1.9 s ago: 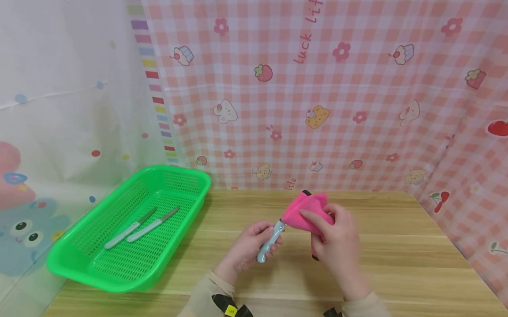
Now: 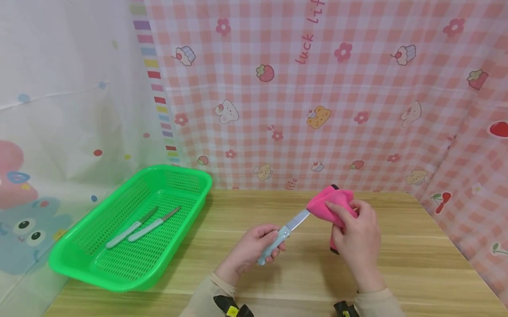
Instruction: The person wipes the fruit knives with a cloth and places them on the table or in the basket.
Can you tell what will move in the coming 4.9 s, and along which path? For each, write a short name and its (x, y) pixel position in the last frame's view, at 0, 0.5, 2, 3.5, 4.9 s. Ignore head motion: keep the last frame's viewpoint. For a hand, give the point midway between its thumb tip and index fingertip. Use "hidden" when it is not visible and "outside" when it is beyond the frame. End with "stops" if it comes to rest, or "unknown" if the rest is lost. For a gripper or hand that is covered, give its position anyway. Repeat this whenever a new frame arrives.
fruit knife with light blue handle: (283, 233) (282, 231) (281, 232) (276, 229) (279, 220)
pink cloth: (333, 208) (336, 207) (308, 216) (333, 206) (305, 217)
left hand: (281, 230) (279, 228) (279, 228) (275, 228) (271, 217)
right hand: (328, 210) (332, 210) (305, 220) (330, 209) (303, 221)

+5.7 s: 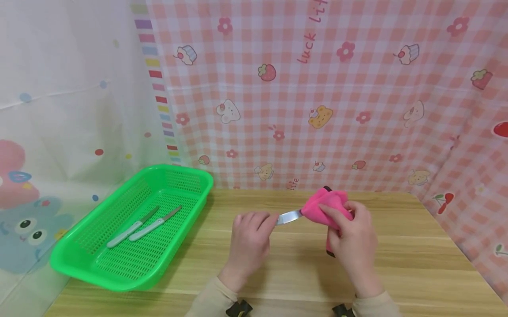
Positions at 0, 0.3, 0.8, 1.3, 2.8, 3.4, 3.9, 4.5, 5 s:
pink cloth: (327, 210) (335, 207) (341, 204) (311, 213) (323, 211) (334, 207) (331, 207) (307, 217) (307, 217)
right hand: (324, 212) (331, 210) (337, 208) (311, 218) (322, 215) (332, 210) (327, 212) (305, 220) (306, 221)

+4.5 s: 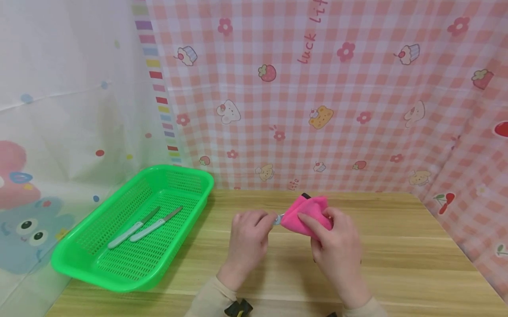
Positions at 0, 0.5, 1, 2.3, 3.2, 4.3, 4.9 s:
fruit knife with light blue handle: (279, 219) (279, 220) (277, 219) (239, 195) (165, 193) (164, 231) (159, 239)
pink cloth: (307, 217) (308, 217) (319, 212) (335, 206) (335, 211) (342, 216) hidden
left hand: (272, 216) (274, 217) (273, 216) (237, 193) (170, 192) (167, 229) unknown
right hand: (306, 221) (307, 221) (317, 217) (332, 209) (331, 213) (337, 217) unknown

